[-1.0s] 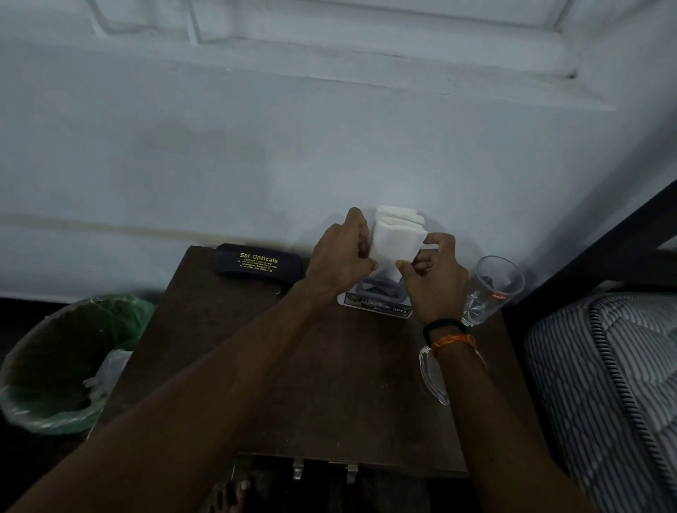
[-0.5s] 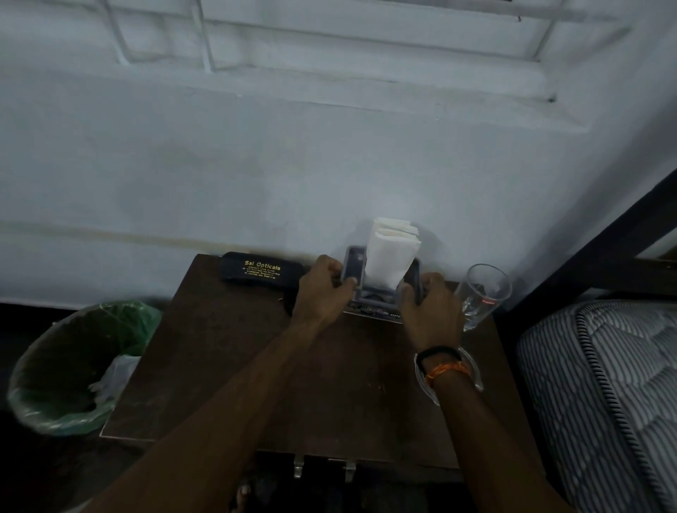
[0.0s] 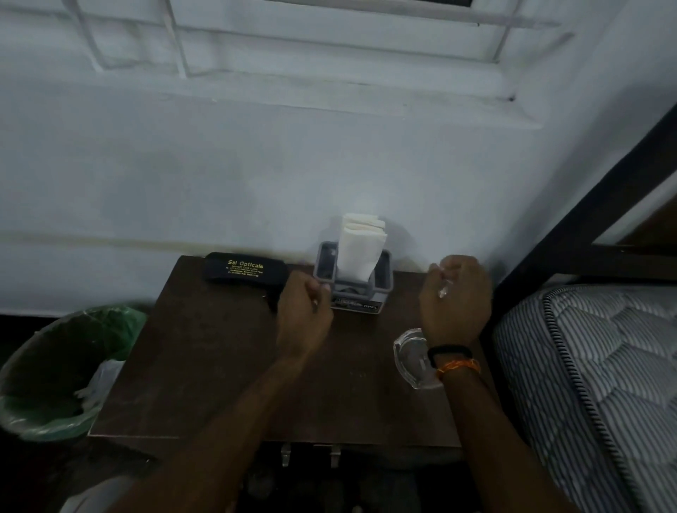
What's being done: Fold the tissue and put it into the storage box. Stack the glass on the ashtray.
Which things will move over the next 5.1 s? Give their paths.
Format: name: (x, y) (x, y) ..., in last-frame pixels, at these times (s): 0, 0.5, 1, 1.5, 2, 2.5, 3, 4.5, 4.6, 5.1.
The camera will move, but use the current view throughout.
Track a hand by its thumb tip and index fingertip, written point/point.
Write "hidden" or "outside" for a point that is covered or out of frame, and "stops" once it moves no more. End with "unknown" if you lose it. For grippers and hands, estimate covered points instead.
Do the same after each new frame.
clear drinking glass: (449, 286) (451, 284) (464, 279) (444, 334) (436, 335) (437, 337) (434, 333) (440, 276) stops
round glass ashtray: (421, 359) (421, 359) (426, 355) (419, 354) (418, 357) (419, 356) (422, 355) (428, 296) stops
left hand: (329, 287)/(320, 292) (429, 393)/(405, 326) (428, 385)/(403, 324) (429, 385)/(402, 326) (429, 384)/(399, 326) (428, 385)/(400, 325) (422, 388)/(396, 322) (399, 378)/(380, 327) stops
right hand: (435, 266)/(444, 264) (418, 281)/(484, 262) (435, 280)/(477, 266) (423, 342)/(458, 311) (415, 343)/(448, 315) (412, 348)/(449, 315) (403, 374)/(438, 337) (404, 311)/(438, 284) stops

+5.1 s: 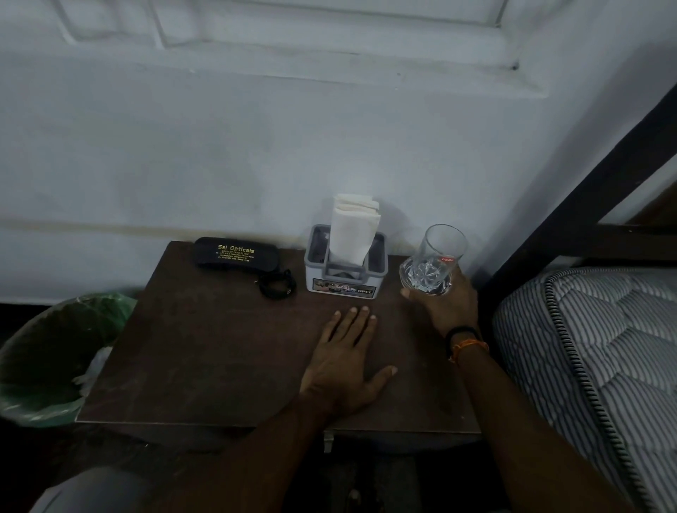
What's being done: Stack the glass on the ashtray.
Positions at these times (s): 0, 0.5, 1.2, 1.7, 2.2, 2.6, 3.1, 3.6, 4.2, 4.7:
grey plastic storage box: (346, 272) (346, 272) (348, 272) (360, 272) stops
black spectacle case: (236, 255) (236, 255) (236, 255) (236, 255) (239, 254) (214, 257) (185, 260) (187, 259) (185, 258) (206, 259)
coiled black cable: (277, 285) (277, 285) (277, 285) (277, 285) (277, 285) (272, 285) (268, 285) (275, 281) (276, 271) (275, 271)
left hand: (392, 364)/(373, 313) (368, 344)/(360, 313) (330, 294)/(326, 262) (316, 287)/(312, 263) (239, 269)/(251, 237) (206, 269)/(223, 240) (210, 277)/(211, 251) (262, 294)/(268, 276) (235, 278)/(238, 253) (216, 277)/(215, 241)
right hand: (399, 290)/(437, 266) (403, 329)/(414, 319) (353, 307)/(366, 280) (365, 311)/(370, 304) (289, 310)/(287, 313) (274, 305)/(271, 306) (273, 301)/(288, 281) (293, 296)/(292, 288) (286, 281)/(295, 265) (288, 289)/(290, 280)

